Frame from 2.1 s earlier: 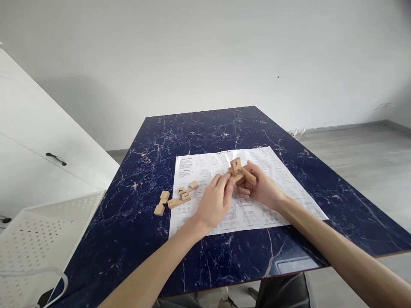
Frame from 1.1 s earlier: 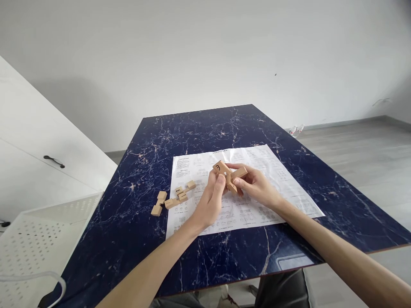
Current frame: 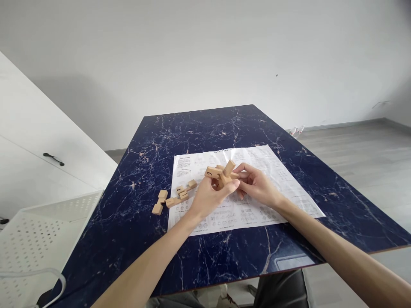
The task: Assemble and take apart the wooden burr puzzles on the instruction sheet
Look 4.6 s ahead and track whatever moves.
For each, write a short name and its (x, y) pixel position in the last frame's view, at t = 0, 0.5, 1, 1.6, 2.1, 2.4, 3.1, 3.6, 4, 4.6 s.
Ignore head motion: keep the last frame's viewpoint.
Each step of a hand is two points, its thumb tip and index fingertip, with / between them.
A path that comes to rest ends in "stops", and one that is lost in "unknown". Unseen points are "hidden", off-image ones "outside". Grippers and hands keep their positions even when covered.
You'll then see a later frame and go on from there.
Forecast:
flat slotted wooden cross puzzle: (223, 174) (222, 173) (225, 169) (271, 147) (282, 147) (276, 150) stops
notched wooden puzzle piece: (160, 202) (160, 202) (160, 202) (160, 202) (160, 202) (160, 202) (160, 202) (160, 202) (156, 195) (181, 187)
left hand: (239, 180)/(232, 185) (237, 179)/(230, 176) (233, 177)/(220, 163) (229, 185)/(224, 175) (229, 186)/(228, 181) (231, 188)/(231, 184) (228, 192)/(231, 188) (170, 215)/(155, 195) (151, 205)/(149, 206) (180, 188)/(181, 186)
right hand: (230, 181)/(236, 180) (234, 180)/(238, 179) (238, 171)/(243, 174) (275, 144)/(282, 152) (287, 149)/(300, 151) (256, 161)/(261, 163) (247, 171)/(250, 171) stops

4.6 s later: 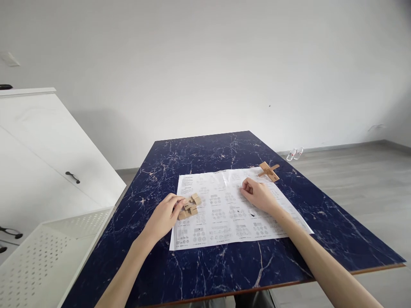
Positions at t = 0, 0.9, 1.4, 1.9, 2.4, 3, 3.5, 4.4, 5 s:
notched wooden puzzle piece: (186, 204) (211, 203) (212, 204) (209, 205) (209, 207) (214, 200) (213, 194) (203, 195) (206, 192)
notched wooden puzzle piece: (187, 213) (215, 209) (216, 212) (217, 214) (221, 213) (220, 198) (212, 206) (219, 183) (219, 181)
notched wooden puzzle piece: (195, 201) (216, 198) (212, 207) stops
left hand: (186, 202)/(186, 201) (222, 207)/(208, 196) (210, 197)/(212, 204) (209, 211)/(213, 192) (214, 220)/(217, 195) (216, 212)/(212, 188) (217, 209)/(211, 186) (201, 183)/(210, 188) (207, 189)/(215, 192)
right hand: (242, 190)/(245, 191) (221, 193)/(226, 193) (217, 195)/(219, 201) (221, 214)/(218, 206) (223, 215)/(220, 209) (225, 204)/(220, 198) (219, 211)/(215, 205) (221, 187)/(221, 185) (223, 180)/(216, 188)

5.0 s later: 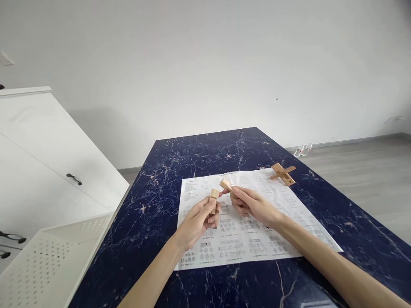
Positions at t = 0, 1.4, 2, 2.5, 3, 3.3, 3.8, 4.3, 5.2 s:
notched wooden puzzle piece: (214, 200) (223, 207) (222, 207) (224, 212) (225, 216) (223, 213) (222, 213) (215, 204) (215, 206)
notched wooden puzzle piece: (229, 188) (219, 206) (219, 208) (219, 209) (219, 207) (218, 207) (218, 211) (219, 208) (220, 207)
left hand: (216, 199)/(224, 201) (233, 216)/(224, 194) (233, 215)/(223, 196) (236, 222)/(225, 197) (220, 207)/(225, 200) (220, 206)/(224, 200) (219, 209)/(224, 207) (215, 200)/(218, 209) (219, 202)/(221, 204)
right hand: (234, 188)/(225, 196) (228, 196)/(228, 205) (227, 202)/(226, 206) (228, 200)/(231, 206) (228, 199)/(232, 208) (228, 202)/(232, 208) (227, 201)/(233, 212) (226, 203)/(228, 212) (224, 200)/(233, 214)

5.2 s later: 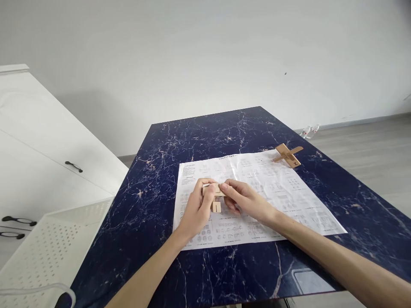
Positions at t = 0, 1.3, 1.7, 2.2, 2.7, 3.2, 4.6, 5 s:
notched wooden puzzle piece: (210, 190) (202, 178) (204, 180) (207, 183) (214, 188) (216, 190) (217, 199) (216, 200)
notched wooden puzzle piece: (215, 191) (200, 173) (203, 175) (204, 177) (211, 182) (212, 184) (212, 191) (209, 193)
notched wooden puzzle piece: (216, 206) (217, 186) (220, 192) (217, 185) (219, 186) (219, 189) (214, 195) (212, 196)
left hand: (214, 186)/(216, 188) (211, 186)/(203, 169) (214, 187)/(207, 170) (221, 194)/(205, 170) (226, 200)/(211, 173) (227, 202)/(215, 177) (229, 210)/(218, 186) (231, 209)/(213, 191)
right hand: (220, 184)/(229, 198) (218, 200)/(217, 176) (219, 191)/(221, 189) (223, 186)/(223, 186) (224, 191)/(225, 185) (225, 192)/(222, 188) (225, 197)/(223, 195) (223, 194)/(224, 192)

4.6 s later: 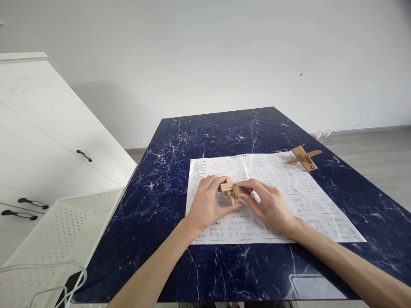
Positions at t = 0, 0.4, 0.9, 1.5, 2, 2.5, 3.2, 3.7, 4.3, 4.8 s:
notched wooden puzzle piece: (231, 194) (231, 195) (230, 189) (225, 181) (237, 206) (237, 203) (235, 190) (236, 198) (234, 190) (246, 168)
notched wooden puzzle piece: (226, 187) (223, 188) (227, 183) (223, 178) (233, 199) (233, 195) (233, 182) (234, 189) (232, 189) (245, 165)
notched wooden puzzle piece: (235, 189) (235, 188) (233, 188) (235, 185) (241, 196) (240, 192) (240, 183) (241, 190) (229, 188) (247, 166)
left hand: (243, 206)/(232, 182) (247, 205)/(228, 186) (245, 203)/(230, 184) (236, 186)/(236, 189) (240, 189)/(246, 208) (233, 180)/(246, 207) (245, 209)/(240, 176) (248, 217)/(242, 184) (242, 202)/(238, 178) (233, 193)/(226, 165)
right hand: (240, 193)/(238, 191) (239, 189)/(239, 188) (241, 187)/(237, 188) (236, 197)/(234, 181) (238, 202)/(230, 196) (236, 195)/(230, 192) (242, 187)/(238, 191) (242, 193)/(246, 197) (239, 183)/(250, 199) (254, 162)/(250, 177)

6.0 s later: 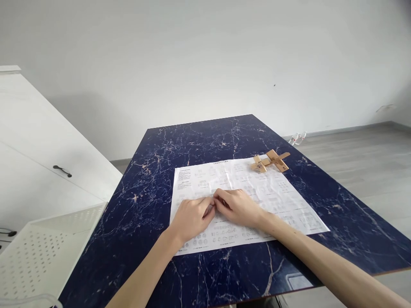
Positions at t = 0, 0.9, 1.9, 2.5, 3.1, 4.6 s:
right hand: (217, 201)/(218, 206) (219, 201)/(220, 206) (219, 201)/(219, 206) (217, 196)/(219, 203) (217, 195)/(220, 202) (217, 191)/(221, 198)

